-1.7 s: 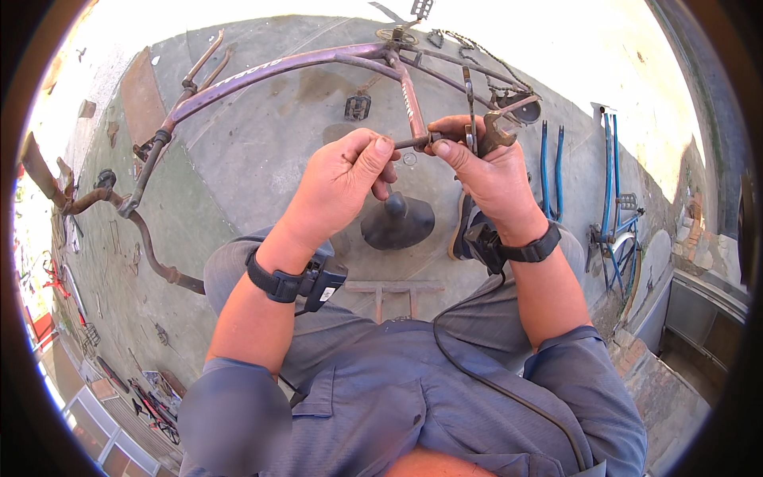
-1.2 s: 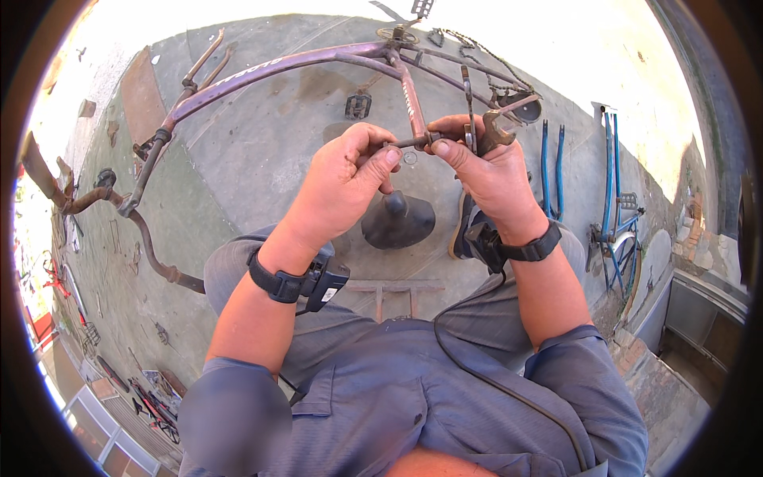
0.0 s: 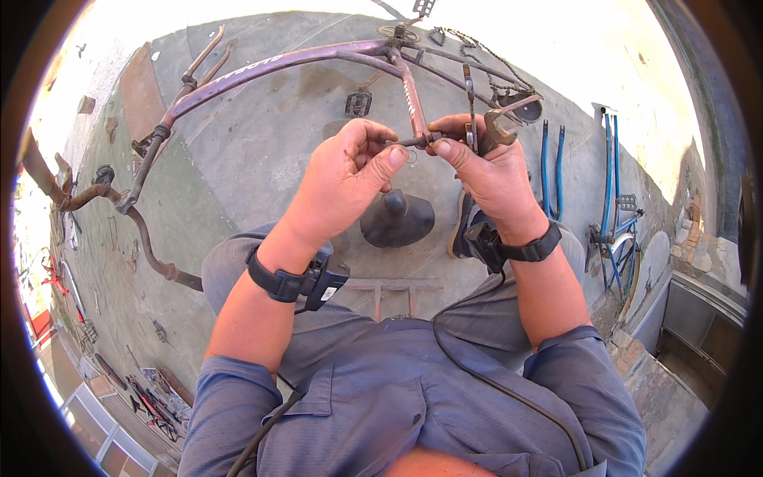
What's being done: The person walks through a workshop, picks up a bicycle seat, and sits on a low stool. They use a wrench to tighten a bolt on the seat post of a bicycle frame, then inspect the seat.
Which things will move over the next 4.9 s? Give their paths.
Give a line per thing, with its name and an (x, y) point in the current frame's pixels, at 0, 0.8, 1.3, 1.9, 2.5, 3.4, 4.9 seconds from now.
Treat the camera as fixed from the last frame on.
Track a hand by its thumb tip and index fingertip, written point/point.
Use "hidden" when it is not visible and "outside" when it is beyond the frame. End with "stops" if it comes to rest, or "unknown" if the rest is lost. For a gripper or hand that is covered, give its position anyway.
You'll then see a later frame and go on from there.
dark threaded axle with nuts: (412, 142) (414, 141) (413, 142) (413, 147) (418, 152) stops
left hand: (394, 147)/(395, 151) (397, 146)/(398, 156) (396, 149)/(398, 155) (401, 154)/(402, 171) (405, 154)/(410, 183) (406, 158)/(410, 186) (407, 164)/(411, 186)

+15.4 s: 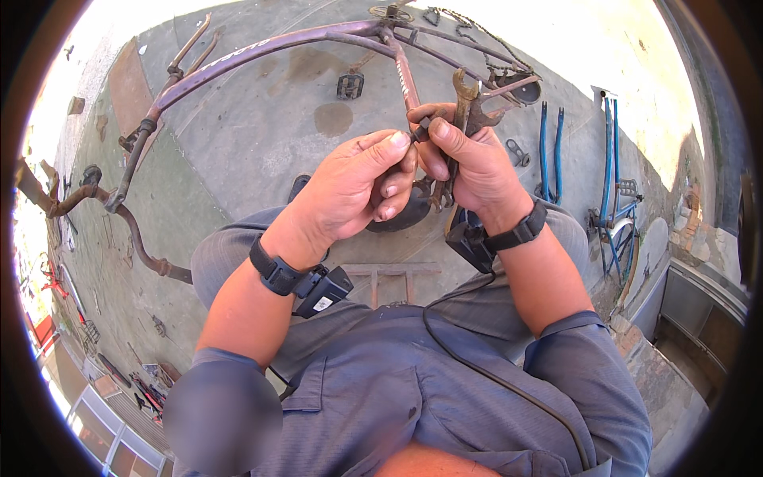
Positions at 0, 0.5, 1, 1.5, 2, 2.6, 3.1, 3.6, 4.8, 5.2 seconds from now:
left hand: (398, 133)/(408, 166) (410, 148)/(402, 155) (410, 149)/(391, 143) (405, 144)/(388, 134) (406, 132)/(402, 135) (398, 126)/(399, 133) (398, 123)/(400, 134) (399, 126)/(399, 133) (389, 123)/(394, 142) (388, 123)/(392, 142)
right hand: (438, 116)/(412, 117) (422, 117)/(415, 121) (421, 122)/(410, 117) (425, 123)/(411, 113) stops

